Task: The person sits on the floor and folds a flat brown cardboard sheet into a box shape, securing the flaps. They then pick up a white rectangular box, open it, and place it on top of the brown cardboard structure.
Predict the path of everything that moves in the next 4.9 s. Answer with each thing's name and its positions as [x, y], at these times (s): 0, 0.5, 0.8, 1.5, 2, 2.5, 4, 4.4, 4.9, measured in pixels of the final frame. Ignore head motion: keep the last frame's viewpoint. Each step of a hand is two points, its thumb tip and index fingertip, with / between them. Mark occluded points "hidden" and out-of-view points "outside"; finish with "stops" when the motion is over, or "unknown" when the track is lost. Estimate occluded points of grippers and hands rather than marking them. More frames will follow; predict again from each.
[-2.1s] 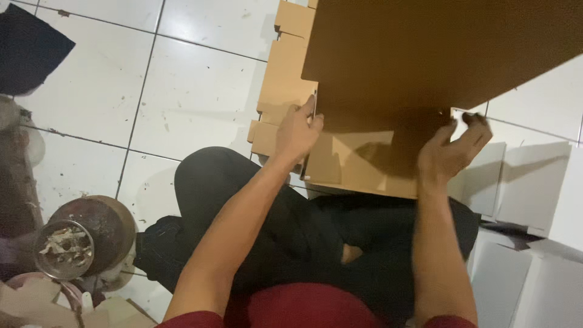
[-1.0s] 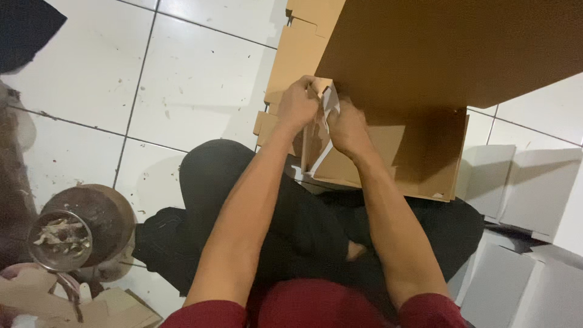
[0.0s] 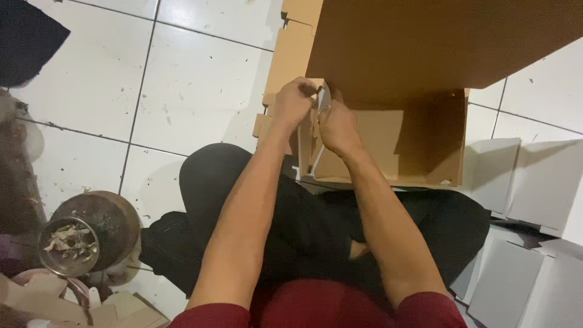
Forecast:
white and brown cardboard box: [394, 98] [395, 96] [394, 96] [398, 104] [400, 107] [400, 108] [403, 107] [405, 103] [403, 100]
left hand: [311, 99]/[317, 89] [307, 96]/[312, 90] [307, 97]/[311, 91] [314, 97]/[311, 85] [316, 98]/[327, 85] [315, 96]/[325, 87] [323, 103]/[321, 80] [346, 108]/[339, 72] [341, 87]/[340, 76]
right hand: [326, 106]/[328, 88] [326, 107]/[328, 86] [323, 104]/[322, 99] [322, 103]/[328, 102] [324, 110]/[328, 101] [325, 107]/[329, 103] [494, 130]/[507, 128] [449, 125]/[450, 143] [452, 134]/[447, 142]

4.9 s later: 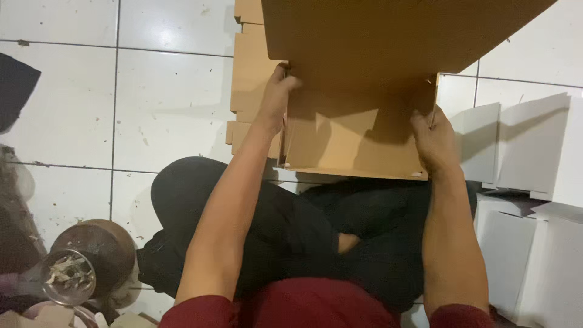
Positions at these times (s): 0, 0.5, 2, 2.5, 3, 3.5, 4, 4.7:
white and brown cardboard box: [363, 87] [360, 91] [353, 103] [354, 105] [357, 107] [356, 98] [353, 96] [355, 89]
left hand: [297, 84]/[297, 73] [302, 79]/[291, 81] [279, 115]/[277, 108] [280, 117]/[275, 111] [288, 130]/[278, 103] [284, 106]/[280, 81] [295, 150]/[279, 118] [285, 148]/[277, 119]
right hand: [417, 113]/[418, 121] [307, 141]/[319, 121] [294, 145]/[297, 142] [289, 144]/[286, 139] [292, 163]/[291, 142] [431, 126]/[431, 133] [426, 118]/[425, 123] [408, 146]/[413, 123]

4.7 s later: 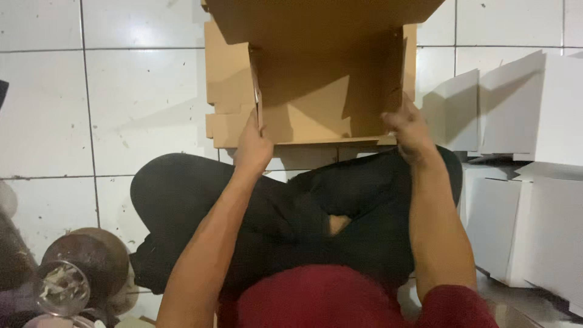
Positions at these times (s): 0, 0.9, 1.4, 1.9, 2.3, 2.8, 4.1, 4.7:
white and brown cardboard box: [330, 68] [327, 65] [329, 66] [328, 63] [328, 62] [330, 58] [327, 81] [331, 98]
left hand: [265, 135]/[254, 107] [258, 113]/[256, 111] [255, 101]/[246, 89] [254, 75]/[218, 52] [253, 84]/[239, 66] [240, 30]/[224, 29] [240, 78]/[244, 48] [253, 79]/[254, 62]
right hand: [388, 121]/[392, 98] [394, 85]/[401, 85] [392, 93]/[396, 84] [397, 99]/[398, 84] [389, 108]/[399, 83] [435, 19]/[448, 3] [415, 54]/[420, 70] [414, 71]/[421, 66]

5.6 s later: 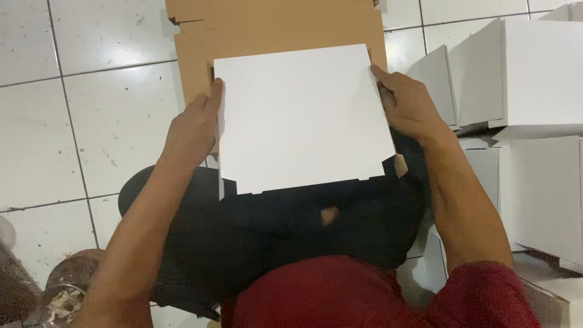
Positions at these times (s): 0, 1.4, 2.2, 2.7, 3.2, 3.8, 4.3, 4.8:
white and brown cardboard box: [301, 120] [301, 121] [300, 115] [299, 112] [303, 107] [301, 106] [300, 105] [285, 68]
left hand: [210, 115]/[218, 81] [222, 124]/[214, 107] [234, 126]/[207, 107] [233, 80]/[212, 59] [226, 68]/[212, 55] [245, 78]/[212, 65] [265, 114]/[227, 89] [249, 79]/[218, 51]
right hand: [382, 85]/[371, 70] [365, 88]/[376, 81] [369, 81]/[379, 70] [355, 75]/[367, 50] [357, 62]/[355, 54] [355, 46]/[364, 39] [359, 67]/[358, 74] [331, 67]/[350, 24]

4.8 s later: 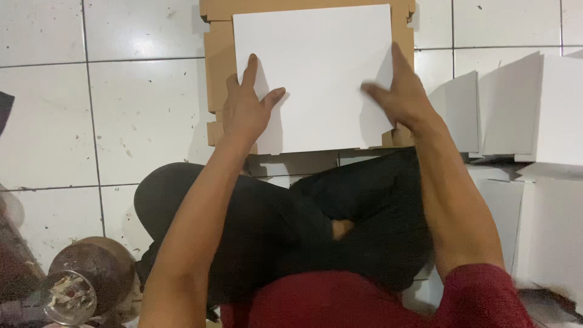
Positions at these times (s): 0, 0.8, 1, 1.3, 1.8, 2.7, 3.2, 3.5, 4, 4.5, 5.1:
left hand: [280, 88]/[251, 56] [295, 147]/[268, 68] [296, 147]/[270, 69] [294, 171]/[271, 89] [284, 160]/[270, 91] [287, 161]/[270, 92] [282, 164]/[270, 94] [276, 163]/[267, 95] [273, 160]/[268, 94] [280, 161]/[268, 94] [278, 165]/[269, 96]
right hand: [364, 84]/[388, 43] [397, 117]/[393, 89] [392, 123]/[396, 94] [396, 113]/[394, 91] [396, 140]/[400, 92] [388, 143]/[397, 103] [397, 139]/[399, 114] [385, 142]/[398, 111] [386, 147]/[397, 110] [396, 129]/[399, 111] [391, 136]/[405, 107]

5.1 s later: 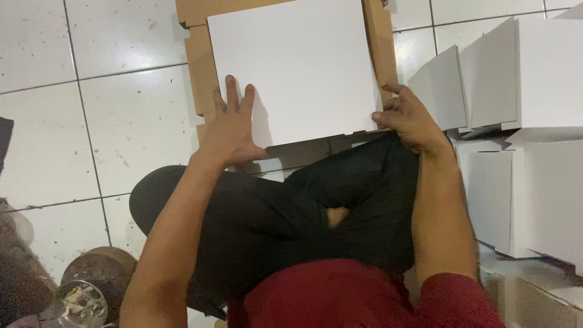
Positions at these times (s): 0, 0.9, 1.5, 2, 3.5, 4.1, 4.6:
left hand: [265, 156]/[249, 90] [270, 154]/[250, 89] [268, 151]/[249, 88] [275, 151]/[251, 87] [257, 102]/[222, 71] [261, 98]/[211, 61] [258, 98]/[217, 66]
right hand: [373, 117]/[386, 88] [372, 125]/[385, 79] [376, 132]/[381, 133] [374, 130]/[385, 96] [358, 79]/[361, 55] [350, 46]/[348, 39] [366, 76]/[372, 70]

